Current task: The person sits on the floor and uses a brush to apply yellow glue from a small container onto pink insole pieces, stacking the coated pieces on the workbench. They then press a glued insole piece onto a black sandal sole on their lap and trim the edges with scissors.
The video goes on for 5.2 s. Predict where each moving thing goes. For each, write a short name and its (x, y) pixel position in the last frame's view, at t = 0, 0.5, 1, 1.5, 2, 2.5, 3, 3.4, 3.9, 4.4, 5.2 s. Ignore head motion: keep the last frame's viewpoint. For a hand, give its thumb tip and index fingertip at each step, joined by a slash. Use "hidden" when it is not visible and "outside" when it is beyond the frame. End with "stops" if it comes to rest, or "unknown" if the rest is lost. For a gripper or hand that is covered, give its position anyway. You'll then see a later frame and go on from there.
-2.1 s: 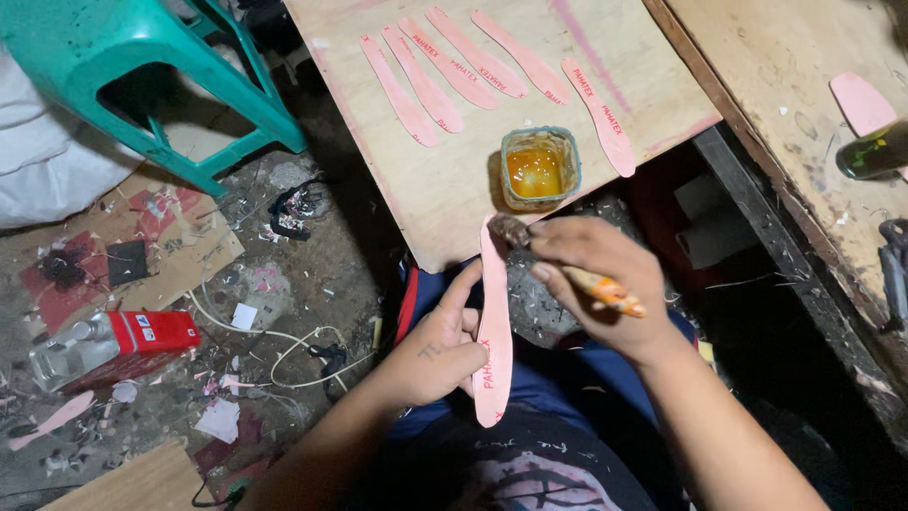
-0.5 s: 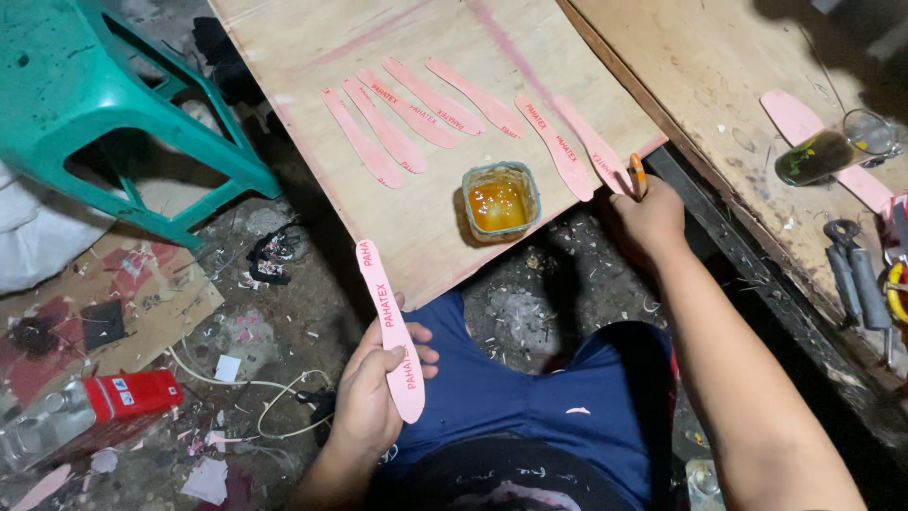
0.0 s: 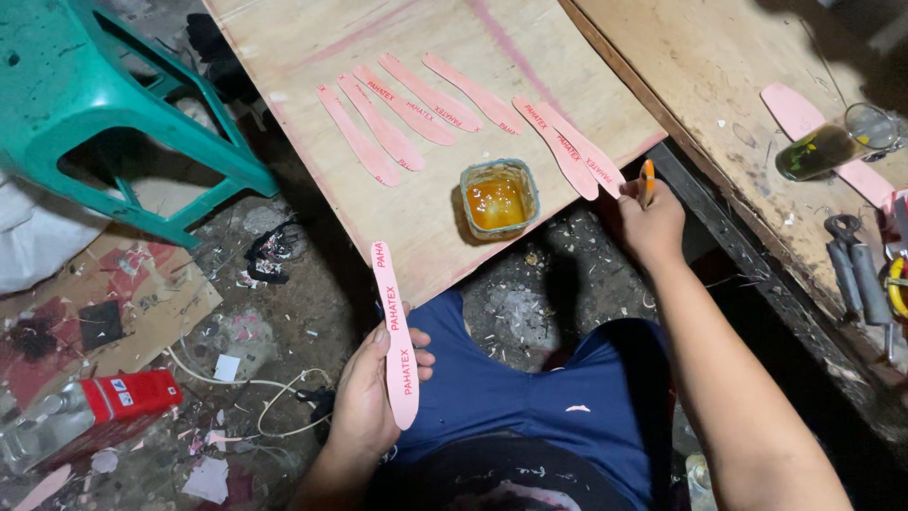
glue brush with orange-tipped handle: (647, 185) (597, 179) (510, 190) (548, 248) (525, 323) (551, 281) (486, 367) (509, 303) (500, 201) (551, 197) (455, 283)
pink insole piece: (396, 332) (401, 338) (397, 353) (404, 364) (428, 385) (419, 348) (427, 346) (421, 341) (415, 310) (428, 291) (439, 281)
left hand: (381, 335)/(405, 311) (382, 336)/(400, 298) (378, 337)/(394, 302) (388, 349)/(398, 287) (419, 375)/(424, 291) (392, 335)/(423, 294) (423, 371)/(423, 295) (408, 366)/(420, 295) (410, 341)/(423, 315) (428, 354)/(431, 331) (435, 345)/(438, 330)
right hand: (621, 198)/(631, 189) (581, 181)/(574, 172) (498, 203)/(502, 187) (538, 248)/(530, 237) (488, 322)/(491, 307) (514, 288)/(515, 267) (456, 365)/(459, 346) (480, 313)/(481, 297) (497, 214)/(490, 199) (536, 206)/(532, 198) (450, 292)/(451, 280)

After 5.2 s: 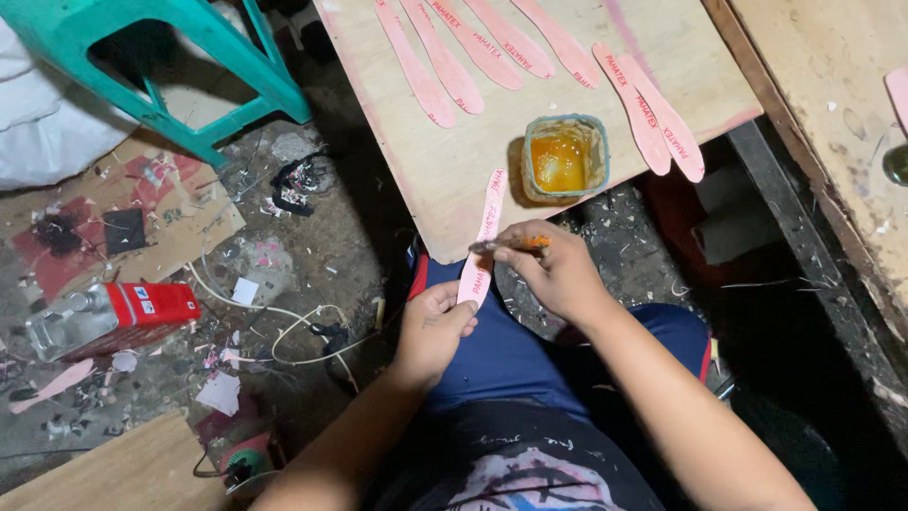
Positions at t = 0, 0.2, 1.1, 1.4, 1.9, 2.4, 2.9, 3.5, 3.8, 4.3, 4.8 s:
glue brush with orange-tipped handle: (511, 244) (530, 231) (505, 243) (515, 258) (505, 252) (528, 269) (550, 308) (567, 294) (531, 276) (569, 380) (722, 310)
pink insole piece: (485, 238) (485, 238) (484, 212) (480, 210) (483, 209) (482, 210) (476, 208) (480, 255) (482, 250) (468, 214) (558, 214)
left hand: (473, 304)/(476, 289) (471, 302)/(474, 288) (472, 278)/(470, 266) (468, 272)/(468, 265) (460, 273)/(467, 265) (457, 273)/(464, 266) (457, 287)/(464, 274) (463, 317)/(465, 304) (471, 315)/(474, 306) (481, 294)/(479, 287) (531, 302)/(532, 290)
right hand: (504, 253)/(507, 240) (517, 242)/(522, 230) (493, 254)/(492, 247) (508, 263)/(513, 250) (497, 264)/(498, 250) (516, 280)/(520, 267) (525, 316)/(529, 298) (559, 302)/(557, 284) (521, 286)/(525, 275) (554, 377)/(552, 361) (767, 295)/(720, 277)

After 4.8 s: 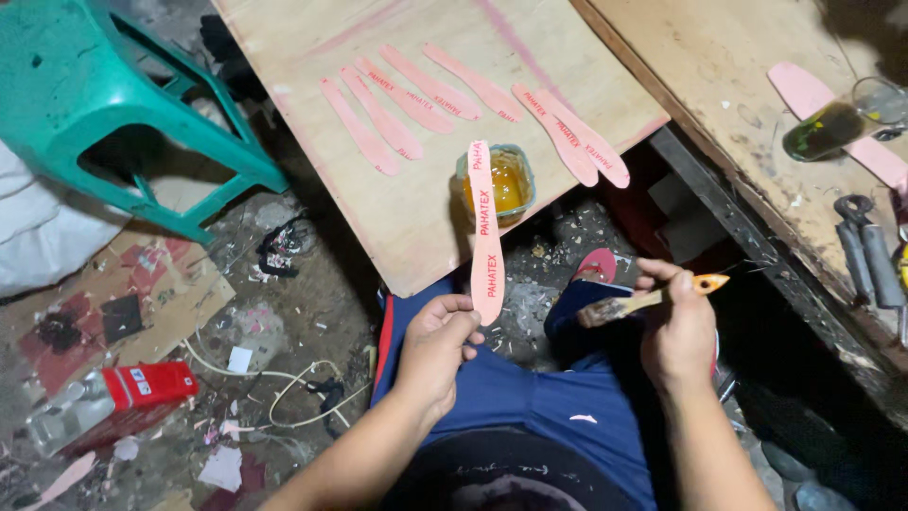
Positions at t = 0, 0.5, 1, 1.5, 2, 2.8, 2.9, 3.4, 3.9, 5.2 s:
glue brush with orange-tipped handle: (653, 297) (695, 275) (710, 267) (705, 265) (693, 270) (693, 268) (694, 268) (690, 255) (711, 247) (807, 132)
small square container of yellow glue: (502, 185) (502, 185) (502, 185) (502, 185) (495, 187) (528, 160) (568, 144) (719, 71) (723, 78) (723, 78)
pink insole piece: (485, 233) (590, 144) (611, 108) stops
left hand: (476, 316)/(477, 305) (608, 192)/(601, 184) (652, 165)/(647, 155) (517, 266)/(505, 242) (502, 233)/(451, 159) (544, 198)/(489, 135) (584, 181)/(532, 110) (712, 107)/(701, 18) (670, 145)/(653, 86) unknown
right hand: (685, 276)/(646, 268) (739, 272)/(695, 264) (743, 265)/(697, 259) (726, 266)/(697, 260) (720, 269)/(690, 265) (718, 269)/(689, 263) (717, 268)/(688, 263) (710, 261)/(685, 254) (735, 261)/(711, 246) (745, 290)/(736, 283)

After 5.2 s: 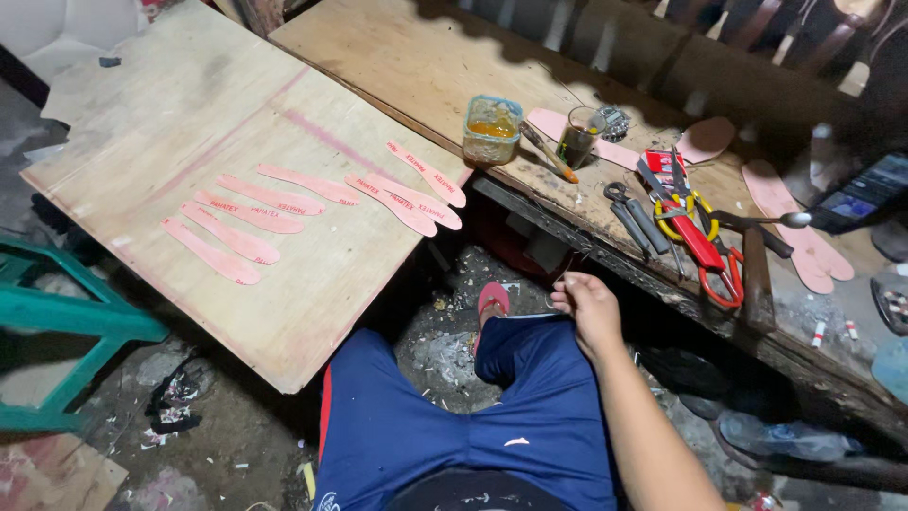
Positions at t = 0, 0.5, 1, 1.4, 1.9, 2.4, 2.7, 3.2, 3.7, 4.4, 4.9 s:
right hand: (565, 276)/(560, 273) (404, 465)/(371, 448) (425, 393)/(422, 375) (438, 380)/(432, 371) (450, 382)/(441, 362) (473, 389)/(454, 387) (478, 357)/(459, 387) (477, 349)/(452, 366) (446, 428)/(435, 394) (467, 435)/(446, 385) (466, 374)/(441, 322)

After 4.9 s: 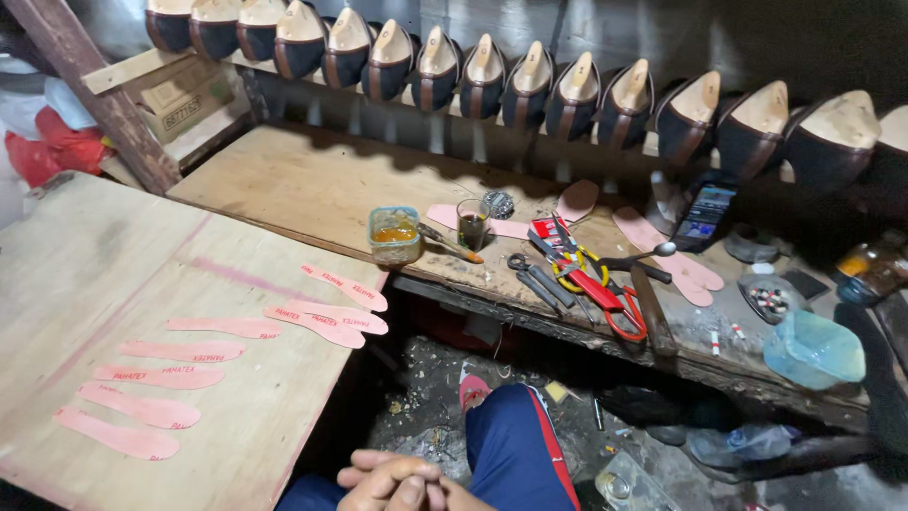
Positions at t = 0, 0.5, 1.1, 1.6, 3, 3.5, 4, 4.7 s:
black shoe with pink underside and brown strap: hidden hidden hidden hidden hidden hidden (731, 340) (380, 438)
left hand: (430, 461)/(437, 452) (347, 449)/(364, 465) (378, 482)/(377, 491) outside/(391, 459) unknown
right hand: (407, 493)/(376, 440) (441, 456)/(430, 442) (428, 484)/(423, 500) outside unknown

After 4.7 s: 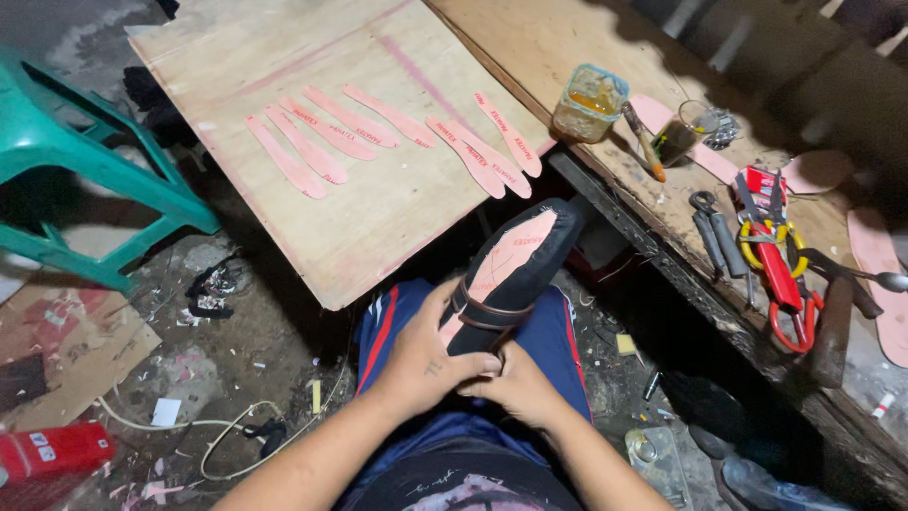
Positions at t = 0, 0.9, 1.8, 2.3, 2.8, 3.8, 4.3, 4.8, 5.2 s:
pink insole piece: (285, 156) (285, 156) (285, 156) (285, 156) (285, 156) (285, 156) (276, 150) (257, 155) (252, 169)
black shoe with pink underside and brown strap: (506, 280) (475, 333) (475, 326) (472, 328) (475, 330) stops
left hand: (491, 366)/(460, 280) (433, 335)/(437, 304) (428, 329)/(434, 302) (427, 326)/(427, 301) (442, 333)/(430, 307) (409, 285)/(397, 263) (325, 188)/(281, 161) (260, 187)/(237, 181) (290, 203)/(277, 193)
right hand: (467, 382)/(464, 340) (515, 340)/(517, 313) (527, 344)/(516, 298) (524, 346)/(513, 301) (516, 341)/(515, 305) (529, 345)/(518, 315) (535, 345)/(518, 311) (532, 341)/(521, 307) (535, 325)/(523, 308)

